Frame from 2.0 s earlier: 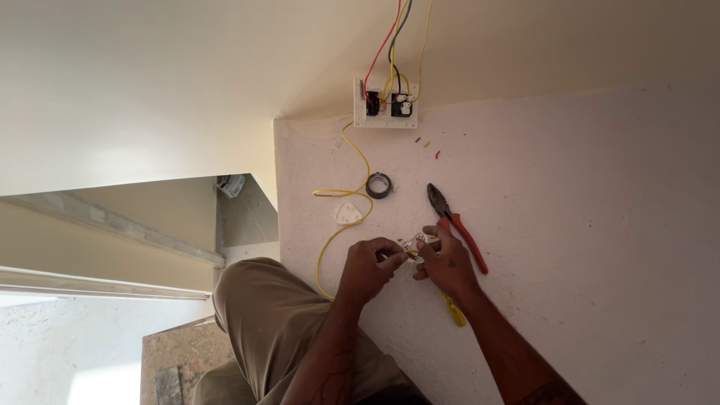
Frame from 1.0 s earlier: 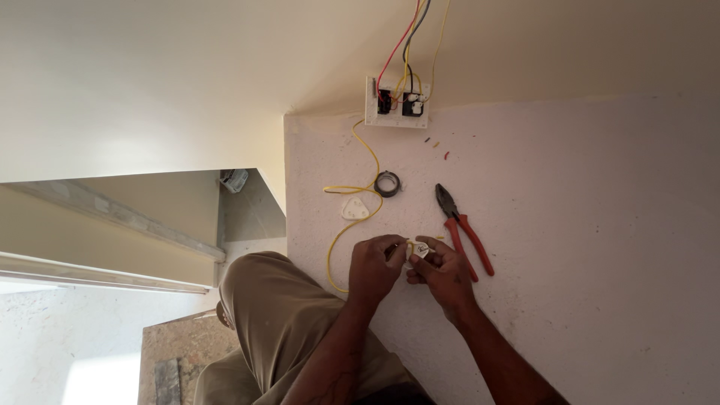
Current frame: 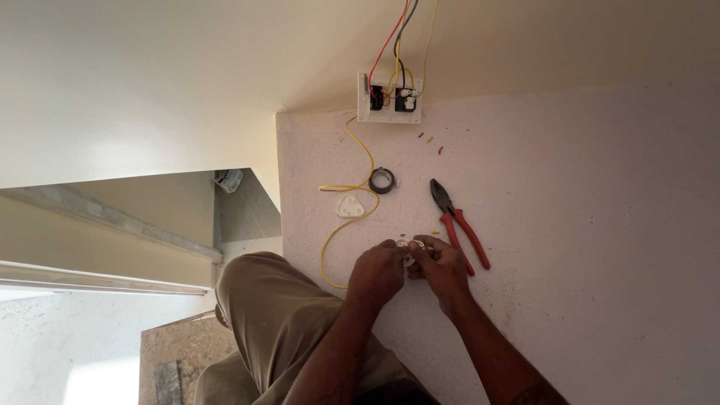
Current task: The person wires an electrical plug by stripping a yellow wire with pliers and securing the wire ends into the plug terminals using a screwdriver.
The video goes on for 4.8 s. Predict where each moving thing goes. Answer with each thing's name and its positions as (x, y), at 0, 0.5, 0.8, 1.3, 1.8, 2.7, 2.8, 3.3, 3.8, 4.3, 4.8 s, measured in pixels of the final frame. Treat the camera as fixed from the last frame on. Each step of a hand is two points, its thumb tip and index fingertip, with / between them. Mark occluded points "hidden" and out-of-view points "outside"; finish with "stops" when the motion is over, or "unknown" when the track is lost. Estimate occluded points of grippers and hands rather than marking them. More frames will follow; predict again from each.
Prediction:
white plug base with pins: (409, 249) (407, 240) (413, 240) (415, 241) (409, 238) (413, 235) (413, 234) (406, 232) (409, 231) (406, 227) (397, 232)
left hand: (398, 258)/(403, 257) (402, 239)/(407, 241) (406, 241)/(412, 239) (403, 243)/(410, 253) (394, 241)/(402, 243) (398, 239)/(408, 236) (398, 238)/(408, 235) (390, 238)/(400, 236) (394, 238)/(403, 230) (393, 235)/(402, 229) (389, 231)/(380, 220)
right hand: (413, 245)/(414, 241) (414, 230)/(412, 224) (420, 230)/(413, 225) (416, 233)/(413, 234) (415, 235)/(408, 226) (414, 229)/(413, 223) (413, 229)/(414, 222) (407, 228)/(404, 221) (410, 225)/(408, 224) (406, 218)/(405, 218) (396, 229)/(389, 218)

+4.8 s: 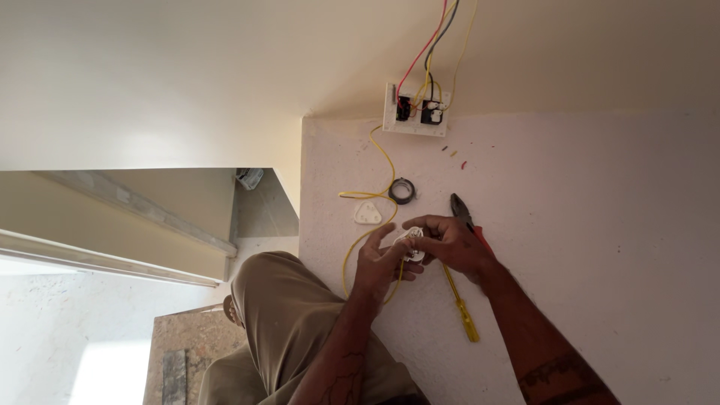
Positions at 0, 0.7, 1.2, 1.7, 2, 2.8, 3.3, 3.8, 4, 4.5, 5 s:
white plug base with pins: (412, 243) (373, 231) (388, 226) (403, 224) (405, 224) (406, 227) (408, 221) (414, 224) (417, 224) (419, 223) (422, 229)
white plug cover: (367, 214) (405, 221) (432, 226) (444, 227) (434, 222) (416, 228) (420, 220) (427, 224) (427, 224) (427, 224) (433, 227)
loose yellow wire: (378, 195) (366, 205) (375, 198) stops
left hand: (404, 241)/(396, 229) (372, 233)/(372, 229) (393, 238)/(387, 223) (411, 244)/(393, 213) (412, 245)/(398, 213) (413, 242)/(401, 214) (418, 239)/(413, 211) (422, 245)/(416, 216) (423, 245)/(416, 215) (421, 246)/(419, 218) (392, 236)/(394, 225)
right hand: (411, 239)/(404, 228) (387, 239)/(375, 217) (445, 233)/(445, 221) (447, 226)/(444, 212) (437, 227)/(443, 203) (401, 239)/(425, 213) (404, 227)/(434, 209) (418, 229)/(440, 210) (417, 229)/(442, 212) (413, 236)/(439, 207) (429, 230)/(420, 222)

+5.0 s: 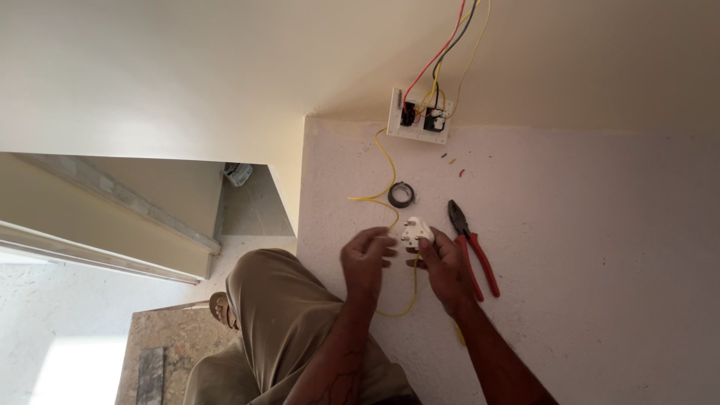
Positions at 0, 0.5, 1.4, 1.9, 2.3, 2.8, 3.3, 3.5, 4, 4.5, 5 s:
white plug base with pins: (415, 234) (403, 247) (410, 250) (398, 250) (402, 250) (425, 252) (420, 253) (423, 254) (358, 229) (356, 239) (374, 254)
white plug cover: (426, 233) (398, 239) (402, 243) (391, 246) (396, 248) (416, 250) (411, 252) (413, 253) (350, 224) hidden hidden
loose yellow wire: (375, 201) (367, 211) (367, 215) (368, 212) (370, 210) (371, 214) (371, 213) (371, 212) (376, 213) (414, 212) (407, 186)
left hand: (385, 240)/(387, 229) (387, 231)/(412, 236) (401, 240)/(414, 234) (386, 236)/(398, 235) (389, 235)/(409, 233) (410, 247)/(417, 235) (411, 252)/(414, 240) (407, 247)/(417, 237) (347, 224)/(358, 209) (333, 216)/(367, 221) (350, 223)/(369, 239)
right hand: (422, 236)/(413, 227) (418, 243)/(404, 249) (424, 252)/(411, 260) (418, 258)/(417, 254) (411, 258)/(420, 239) (436, 244)/(425, 242) (433, 246)/(423, 244) (435, 245)/(423, 243) (394, 298)/(413, 266) (441, 223)/(459, 227) (424, 205)/(423, 207)

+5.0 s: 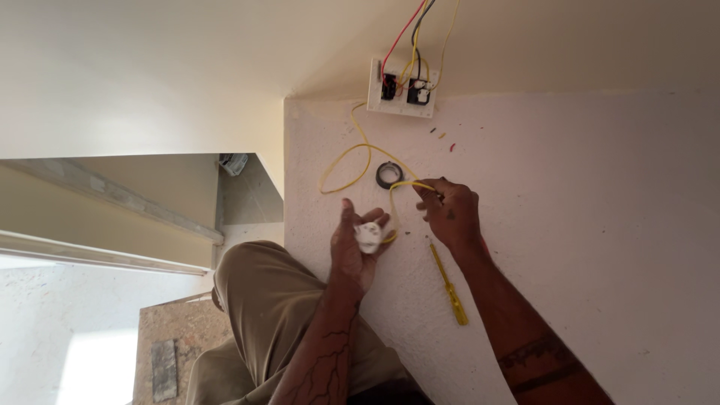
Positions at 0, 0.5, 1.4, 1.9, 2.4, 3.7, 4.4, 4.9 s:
white plug base with pins: (369, 236) (375, 225) (386, 235) (376, 237) (379, 236) (389, 238) (398, 227) (418, 220)
loose yellow wire: (398, 164) (359, 176) (338, 181) (333, 183) (334, 182) (342, 182) (339, 182) (368, 170)
yellow screwdriver: (449, 286) (449, 286) (449, 286) (449, 286) (448, 307) hidden (441, 312) (441, 312)
left hand: (343, 207)/(363, 221) (359, 208)/(371, 205) (371, 217)/(391, 215) (366, 217)/(379, 216) (369, 218)/(382, 217) (378, 218)/(391, 221) (373, 207)/(396, 207) (375, 214)/(388, 212)
right hand: (417, 182)/(417, 184) (410, 199)/(425, 168) (402, 232)/(405, 218) (434, 252)/(441, 240) (434, 258)/(441, 253) (397, 237)/(402, 235) (399, 231)/(411, 223) (431, 222)/(424, 227)

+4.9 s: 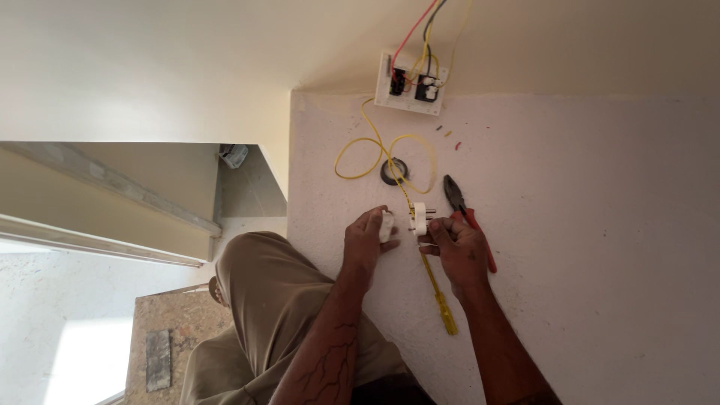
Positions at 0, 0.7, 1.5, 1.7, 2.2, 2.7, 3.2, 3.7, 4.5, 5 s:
white plug base with pins: (420, 218) (394, 217) (406, 222) (408, 222) (405, 220) (405, 220) (391, 213) (387, 216) (396, 217) (397, 219)
loose yellow wire: (371, 166) (359, 176) (345, 176) (347, 177) (346, 177) (345, 178) (336, 176) stops
left hand: (377, 211)/(389, 209) (402, 216)/(394, 213) (402, 220)/(405, 208) (406, 223)/(407, 210) (397, 225)/(398, 206) (397, 225)/(398, 206) (384, 217)/(381, 200) (381, 215)/(383, 197) (374, 209)/(391, 194) (376, 212)/(392, 194)
right hand: (432, 220)/(425, 225) (404, 229)/(408, 223) (414, 220)/(413, 209) (413, 222)/(413, 215) (403, 242)/(415, 204) (401, 241)/(417, 208) (389, 234)/(401, 212) (384, 236)/(397, 213) (405, 229)/(425, 205) (416, 229)/(415, 212)

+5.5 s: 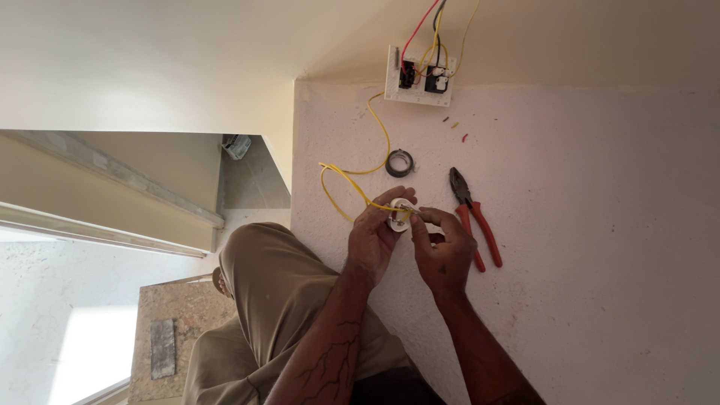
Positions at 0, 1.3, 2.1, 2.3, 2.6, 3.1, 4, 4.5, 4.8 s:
white plug base with pins: (401, 214) (384, 207) (384, 208) (380, 208) (380, 207) (382, 207) stops
yellow screwdriver: hidden (434, 287) (440, 236) stops
left hand: (382, 205)/(399, 188) (402, 219)/(382, 187) (402, 216)/(382, 189) (399, 212)/(380, 190) (397, 211)/(385, 191) (398, 213)/(386, 192) (401, 216)/(391, 194) stops
right hand: (414, 218)/(420, 213) (425, 288)/(443, 279) (438, 249)/(447, 233) (436, 242)/(449, 227) (433, 244)/(442, 228) (436, 244)/(441, 229) (434, 240)/(453, 232) (439, 238)/(453, 245) (433, 240)/(449, 237)

